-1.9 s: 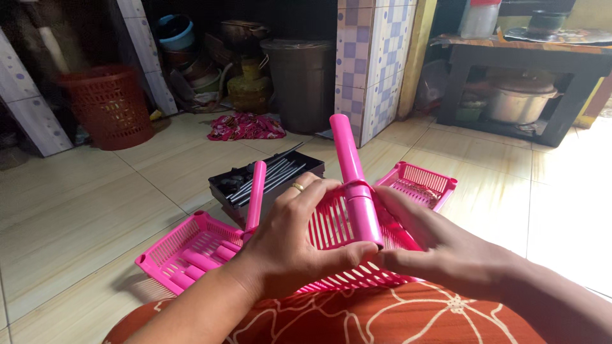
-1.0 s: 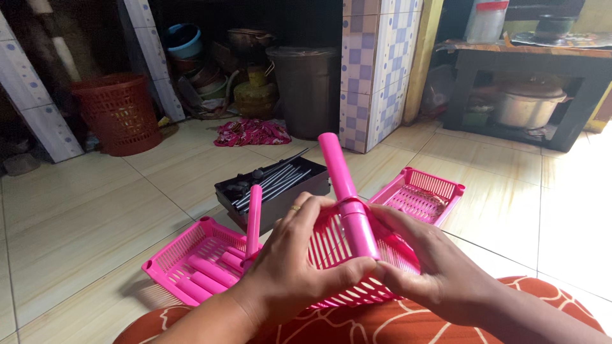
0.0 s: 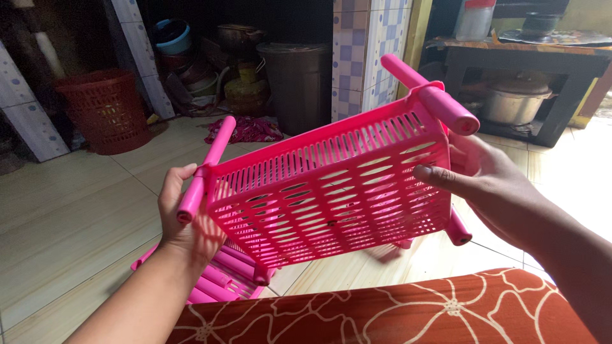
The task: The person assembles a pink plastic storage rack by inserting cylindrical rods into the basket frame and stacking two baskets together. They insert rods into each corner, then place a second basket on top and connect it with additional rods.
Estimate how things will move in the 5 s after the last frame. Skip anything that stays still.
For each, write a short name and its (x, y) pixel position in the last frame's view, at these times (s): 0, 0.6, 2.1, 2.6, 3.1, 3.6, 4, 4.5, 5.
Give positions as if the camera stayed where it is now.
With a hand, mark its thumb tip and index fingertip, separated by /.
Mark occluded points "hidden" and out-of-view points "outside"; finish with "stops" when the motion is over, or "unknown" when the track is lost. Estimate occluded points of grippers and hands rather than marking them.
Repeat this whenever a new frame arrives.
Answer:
pink plastic basket with corner posts: (330, 191) (361, 231) (336, 222) (351, 223) (354, 237) (328, 233) (338, 216) (339, 214) (360, 213)
left hand: (191, 172)/(213, 178) (328, 189)/(306, 146) (259, 162)/(268, 173) (260, 158)/(230, 151) (415, 231)/(378, 168) (385, 279)/(351, 205) (386, 300)/(370, 236) (266, 206)/(253, 217) (249, 259)/(249, 267)
right hand: (429, 179)/(427, 145) (390, 236)/(399, 177) (457, 168)/(444, 132) (385, 194)/(384, 158) (382, 229)/(373, 167) (444, 177)/(415, 192) (389, 216)/(379, 234) (385, 228)/(377, 235) (403, 236)/(394, 240)

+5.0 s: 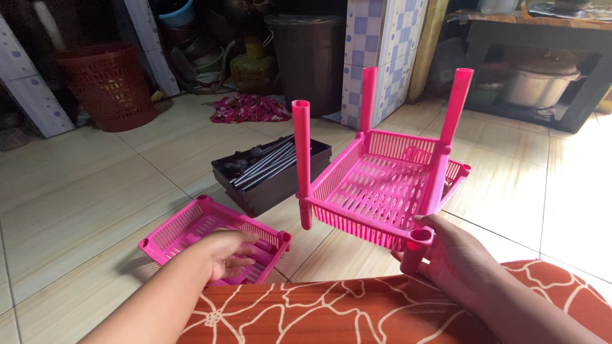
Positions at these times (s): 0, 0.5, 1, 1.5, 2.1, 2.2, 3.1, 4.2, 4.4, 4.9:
pink plastic basket with corner posts: (378, 191) (364, 197) (368, 196) (365, 193) (356, 168) (359, 168) (311, 161) (256, 130) (259, 125) (269, 129)
pink plastic rod: hidden hidden hidden (230, 209) hidden hidden (421, 190) (410, 164) (414, 172) (423, 181)
left hand: (259, 235)/(258, 243) (263, 247)/(271, 254) (265, 256)/(264, 264) (242, 225)/(226, 211) (305, 189)/(315, 199) (302, 204)/(329, 208) (275, 210)/(296, 208) (247, 182)/(254, 195) (252, 180)/(255, 188) (255, 186)/(259, 200)
right hand: (424, 217)/(413, 221) (409, 218)/(397, 222) (417, 215)/(404, 224) (416, 218)/(404, 227) (444, 174)/(418, 203) (473, 165)/(437, 183) (418, 186)/(405, 191) (422, 173)/(419, 162) (422, 176)/(417, 169) (428, 179)/(421, 175)

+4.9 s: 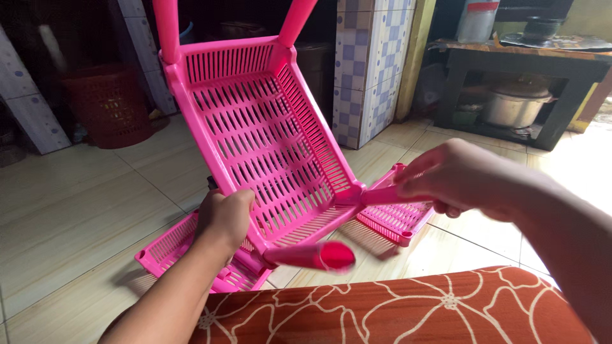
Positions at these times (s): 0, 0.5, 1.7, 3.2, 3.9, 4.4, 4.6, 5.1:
pink plastic basket with corner posts: (260, 148) (284, 159) (354, 182) (364, 163) (371, 160) (373, 171) stops
pink plastic rod: (397, 194) (416, 109) (314, 169) (345, 154) (335, 187) (356, 168) stops
left hand: (247, 200)/(250, 213) (258, 188)/(274, 203) (317, 127)/(306, 153) (366, 152)/(345, 176) (370, 159)/(358, 173) (368, 162)/(360, 177) (369, 164)/(359, 176) (368, 167)/(357, 179)
right hand: (400, 192)/(396, 189) (424, 169)/(400, 159) (362, 187)/(406, 151) (376, 176)/(425, 127) (382, 180)/(423, 123) (375, 189)/(418, 138) (376, 189)/(425, 136) (376, 194)/(422, 142)

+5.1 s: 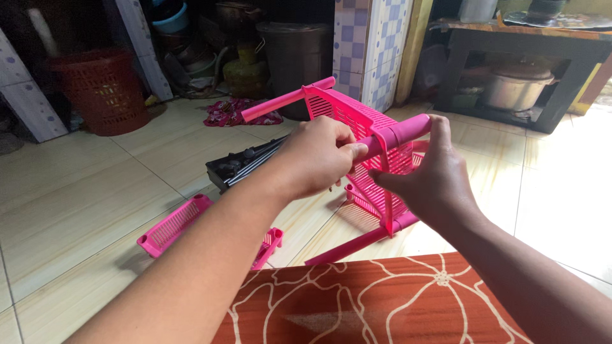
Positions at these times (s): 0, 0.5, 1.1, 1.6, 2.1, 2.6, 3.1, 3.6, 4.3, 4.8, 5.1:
pink plastic basket with corner posts: (368, 153) (362, 169) (347, 208) (333, 210) (340, 216) (330, 238) (315, 241) (319, 238) (319, 239) (324, 240) (325, 240)
pink plastic basket with a stained patch: (382, 193) (382, 193) (382, 193) (382, 193) (382, 193) (382, 193) (382, 193) (382, 193) (401, 183) (369, 96) (332, 132)
pink plastic basket holding spare rods: (206, 237) (206, 237) (206, 237) (206, 237) (202, 244) (176, 247) stops
pink plastic rod: (352, 153) (341, 165) (335, 177) (366, 210) (381, 223) (388, 253) (390, 253) (390, 240) (389, 236) (398, 236) (395, 235)
left hand: (365, 149)/(355, 162) (357, 163)/(341, 175) (358, 160)/(342, 162) (258, 201)/(258, 204) (274, 271)/(268, 268) (247, 282)/(243, 268) (254, 238)/(249, 230) (262, 250)/(249, 242) (265, 251)/(252, 246) (272, 237)/(259, 229) (268, 216)/(256, 212)
right hand: (373, 177)/(420, 124) (354, 189)/(403, 149) (362, 205)/(392, 183) (393, 198)/(395, 208) (401, 217)/(402, 224) (389, 228)/(389, 234) (380, 231)/(374, 230) (398, 240)/(400, 217) (414, 217)/(423, 211) (407, 158)/(415, 147) (375, 202)/(380, 190)

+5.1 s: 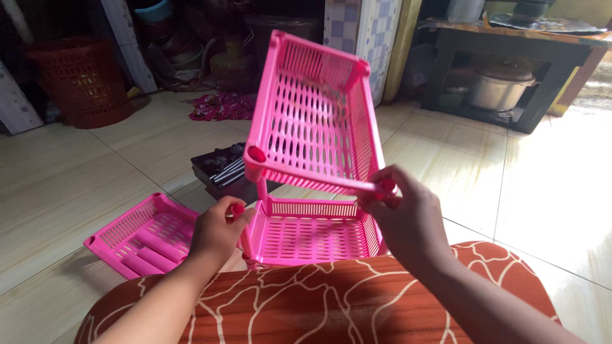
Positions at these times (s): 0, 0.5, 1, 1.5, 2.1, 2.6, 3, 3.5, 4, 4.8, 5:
pink plastic basket with corner posts: (311, 236) (310, 238) (307, 223) (307, 210) (311, 213) (311, 213) (311, 213) (311, 213) (311, 213) (311, 213) (326, 220)
pink plastic basket with a stained patch: (316, 119) (313, 134) (297, 106) (291, 121) (294, 102) (285, 134) (297, 142) (281, 144) (280, 127) (307, 130) (308, 126)
pink plastic rod: (382, 232) (377, 230) (372, 227) (375, 218) (379, 206) (379, 206) (379, 206) (379, 206) (379, 206) (379, 206) (393, 215)
left hand: (254, 211)/(241, 206) (248, 223)/(240, 212) (262, 212)/(251, 203) (267, 204)/(256, 196) (221, 139)/(244, 157) (262, 153)/(264, 159) (279, 156)/(280, 161) (265, 157)/(267, 160) (285, 148)/(271, 151) (231, 181)/(262, 202) (249, 187)/(283, 220)
right hand: (363, 197)/(369, 186) (364, 207)/(371, 197) (346, 159)/(355, 153) (336, 162)/(343, 156) (355, 162)/(360, 153) (393, 154)/(370, 135) (338, 204)/(342, 192) (410, 138)/(440, 110) (330, 174)/(319, 180) (373, 157)/(370, 166) (390, 155)/(376, 163)

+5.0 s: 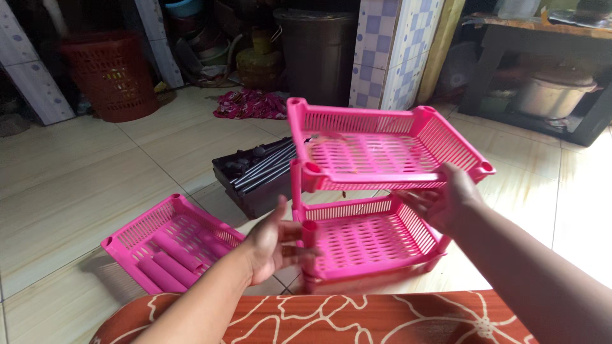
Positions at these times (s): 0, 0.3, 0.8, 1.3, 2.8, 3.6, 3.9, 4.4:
pink plastic basket with corner posts: (363, 241) (367, 245) (356, 244) (333, 246) (301, 214) (316, 235) (314, 237) (305, 246)
pink plastic basket with a stained patch: (378, 151) (396, 143) (389, 147) (385, 154) (411, 118) (409, 152) (406, 162) (410, 187)
pink plastic rod: (445, 241) (452, 237) (445, 237) (423, 249) hidden hidden hidden hidden
left hand: (277, 197)/(312, 234) (272, 192)/(277, 193) (295, 191)/(298, 182) (297, 153)/(288, 133) (359, 124)/(350, 128) (383, 143)/(354, 134) (385, 146)/(357, 140) (394, 172)/(366, 158)
right hand: (437, 168)/(419, 176) (466, 165)/(434, 171) (455, 171)/(427, 172) (433, 196)/(412, 202) (443, 110)/(432, 102) (403, 159)/(395, 146) (396, 166)/(392, 148) (401, 190)/(400, 161)

